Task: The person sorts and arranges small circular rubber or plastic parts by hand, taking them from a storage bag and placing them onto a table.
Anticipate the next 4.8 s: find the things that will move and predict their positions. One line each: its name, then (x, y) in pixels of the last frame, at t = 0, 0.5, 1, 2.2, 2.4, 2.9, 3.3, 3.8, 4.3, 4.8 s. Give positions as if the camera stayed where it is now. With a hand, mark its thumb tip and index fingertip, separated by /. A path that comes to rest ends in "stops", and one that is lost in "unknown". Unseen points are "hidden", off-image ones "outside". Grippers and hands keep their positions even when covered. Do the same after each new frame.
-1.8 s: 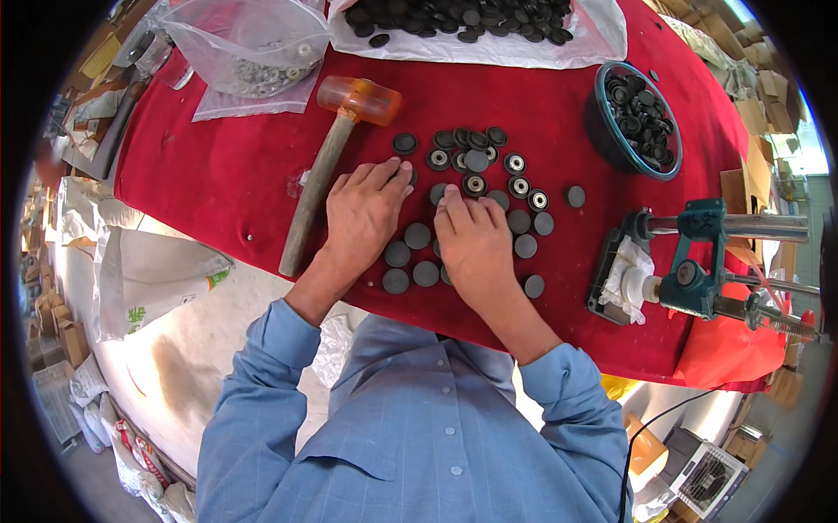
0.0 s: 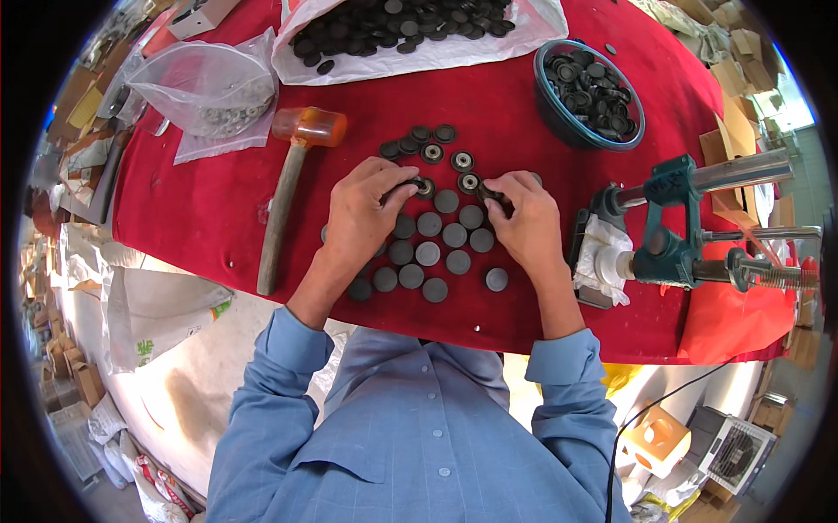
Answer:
black round cap: (410, 184) (409, 183) (411, 182) (400, 198) (396, 195) (397, 202) (395, 202) (426, 187) (422, 189) (424, 182)
black round cap: (492, 192) (491, 194) (524, 198) (532, 220) (531, 222) (537, 226) (531, 224) (531, 225) (530, 226) hidden
left hand: (408, 189)/(412, 169) (405, 192)/(407, 169) (412, 187)/(415, 166) (393, 200)/(396, 182) (390, 200)/(391, 182) (388, 205)/(389, 185) (387, 204)/(389, 184) (419, 193)/(426, 179) (421, 197)/(424, 181) (422, 221)/(424, 186)
right hand: (493, 199)/(495, 179) (485, 208)/(491, 192) (512, 211)/(526, 195) (530, 248)/(540, 212) (537, 239)/(542, 208) (530, 235)/(540, 211) (531, 243)/(533, 218) (532, 257)/(533, 219) (534, 248)/(535, 220) (465, 139)/(458, 116)

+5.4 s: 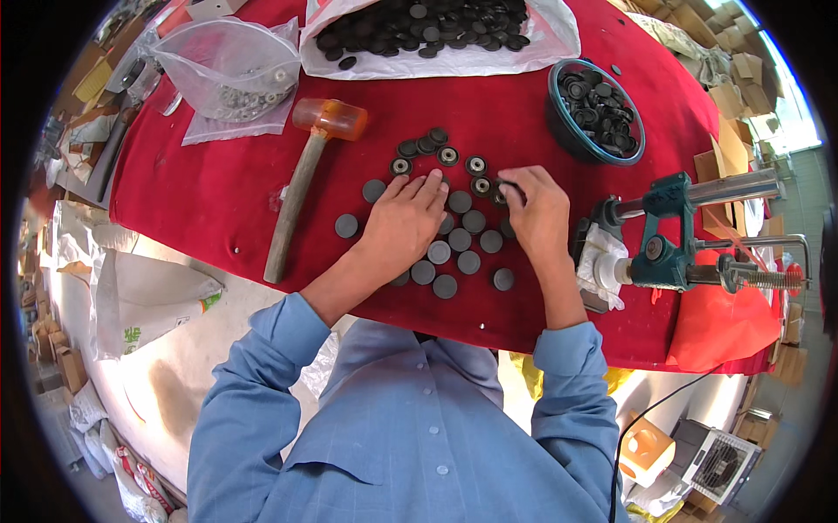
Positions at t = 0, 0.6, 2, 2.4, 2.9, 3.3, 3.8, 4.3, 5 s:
black round cap: (508, 188) (503, 195) hidden hidden hidden hidden (505, 209) stops
black round cap: (407, 148) (404, 149) (410, 168) (407, 168) hidden hidden hidden hidden hidden
black round cap: (437, 135) (437, 135) (449, 135) (485, 181) (481, 186) stops
black round cap: (427, 145) (427, 145) (427, 145) (427, 145) (425, 155) (425, 148) (448, 157) (454, 155) (461, 154)
black round cap: hidden hidden hidden hidden hidden hidden hidden (596, 115) (495, 158)
left hand: (438, 216)/(440, 186) (405, 150)/(393, 132) (392, 195)/(411, 172) (394, 191)/(408, 172) (424, 164)/(425, 146) (426, 159)/(426, 134) (441, 165)/(453, 150) (444, 157)/(453, 149) (446, 165)/(461, 150)
right hand: (507, 186)/(508, 172) (508, 210)/(504, 197) (446, 140)/(445, 121) (488, 187)/(487, 174) (488, 218)/(482, 188) (488, 221)/(483, 189) (605, 125)/(606, 111) (589, 114)/(593, 102) (494, 160)/(498, 143)

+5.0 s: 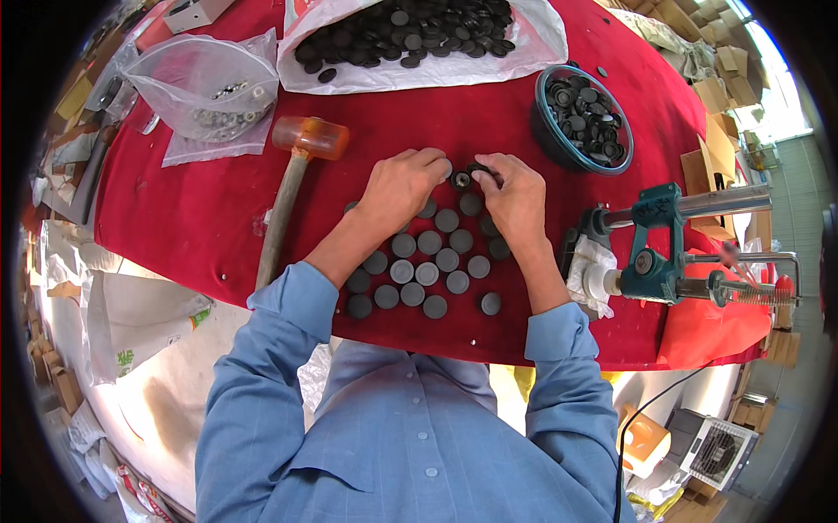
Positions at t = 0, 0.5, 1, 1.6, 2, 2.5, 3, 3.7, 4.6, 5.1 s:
cluster of dark round discs: (429, 258) (429, 258) (429, 258) (429, 258) (426, 240) (433, 202) (447, 206) (441, 205) (433, 204) (433, 204)
black round cap: (479, 171) (466, 177) (454, 181) (457, 178) (459, 178) hidden hidden hidden hidden hidden
left hand: (430, 179)/(444, 163) (438, 178)/(443, 163) (429, 177)/(437, 161) (428, 174)/(433, 154) (384, 296)/(336, 232) (399, 238)/(358, 167) (408, 203)/(389, 148) (457, 214)/(469, 182) (459, 274)/(474, 236) (440, 278)/(466, 257)
right hand: (478, 173)/(481, 155) (469, 178)/(470, 168) (464, 197)/(457, 179) (459, 204)/(458, 177) (461, 309)/(520, 248) (460, 242)/(521, 193) (534, 195)/(539, 175) (508, 292)/(522, 270) (500, 295)/(513, 276) (497, 301)/(509, 283)

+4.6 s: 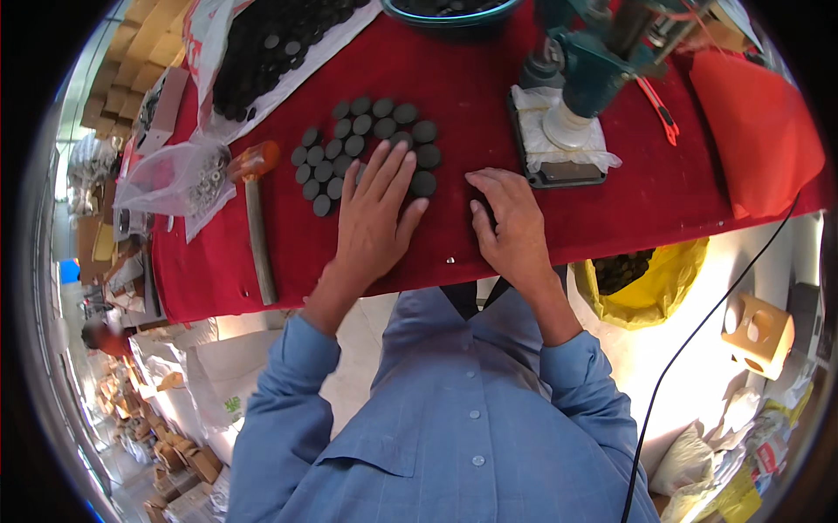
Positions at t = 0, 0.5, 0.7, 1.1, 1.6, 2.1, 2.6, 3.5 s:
left hand: (425, 201)/(417, 158) (414, 214)/(425, 181) (407, 209)/(420, 176) (389, 255)/(384, 229) (397, 240)/(402, 215) (379, 229)/(366, 196) (380, 220)/(376, 188) (369, 198)/(358, 166)
right hand: (478, 202)/(474, 175) (475, 210)/(472, 184) (476, 209)/(471, 183) (481, 209)/(475, 187) (473, 203)/(462, 179) (429, 191)/(415, 169) (430, 172)/(418, 156) (445, 173)/(414, 141)

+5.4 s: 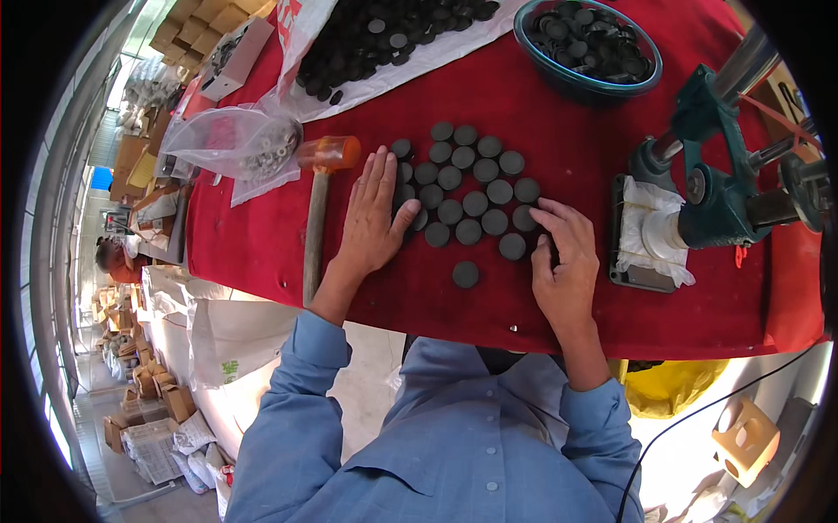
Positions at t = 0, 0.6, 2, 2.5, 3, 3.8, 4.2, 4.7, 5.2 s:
left hand: (403, 194)/(383, 149) (405, 212)/(399, 171) (386, 247)/(385, 212) (394, 261)/(395, 224) (398, 273)/(399, 232) (422, 255)/(429, 218) (413, 244)/(407, 201) (411, 244)/(406, 201) (383, 231)/(377, 195)

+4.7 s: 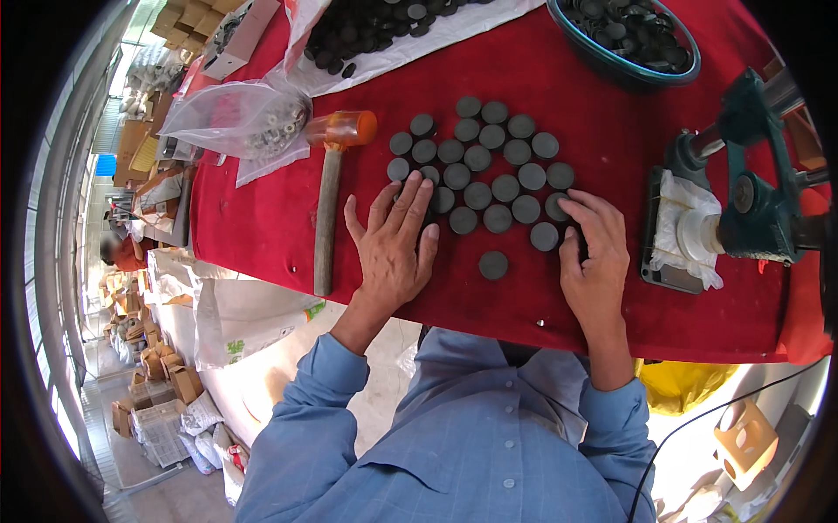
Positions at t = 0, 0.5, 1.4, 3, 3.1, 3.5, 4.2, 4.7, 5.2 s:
left hand: (431, 228)/(426, 181) (401, 212)/(395, 174) (401, 182)/(394, 142) (411, 276)/(396, 242) (411, 277)/(396, 243) (414, 281)/(398, 245) (416, 279)/(398, 245) (419, 279)/(402, 244) (419, 279)/(406, 247)
right hand: (574, 233)/(567, 203) (573, 234)/(566, 204) (576, 230)/(569, 199) (561, 151)/(526, 120) (558, 151)/(520, 122) (556, 154)/(521, 132) (573, 157)/(538, 132) (554, 127)/(518, 106) (529, 116)/(493, 96)

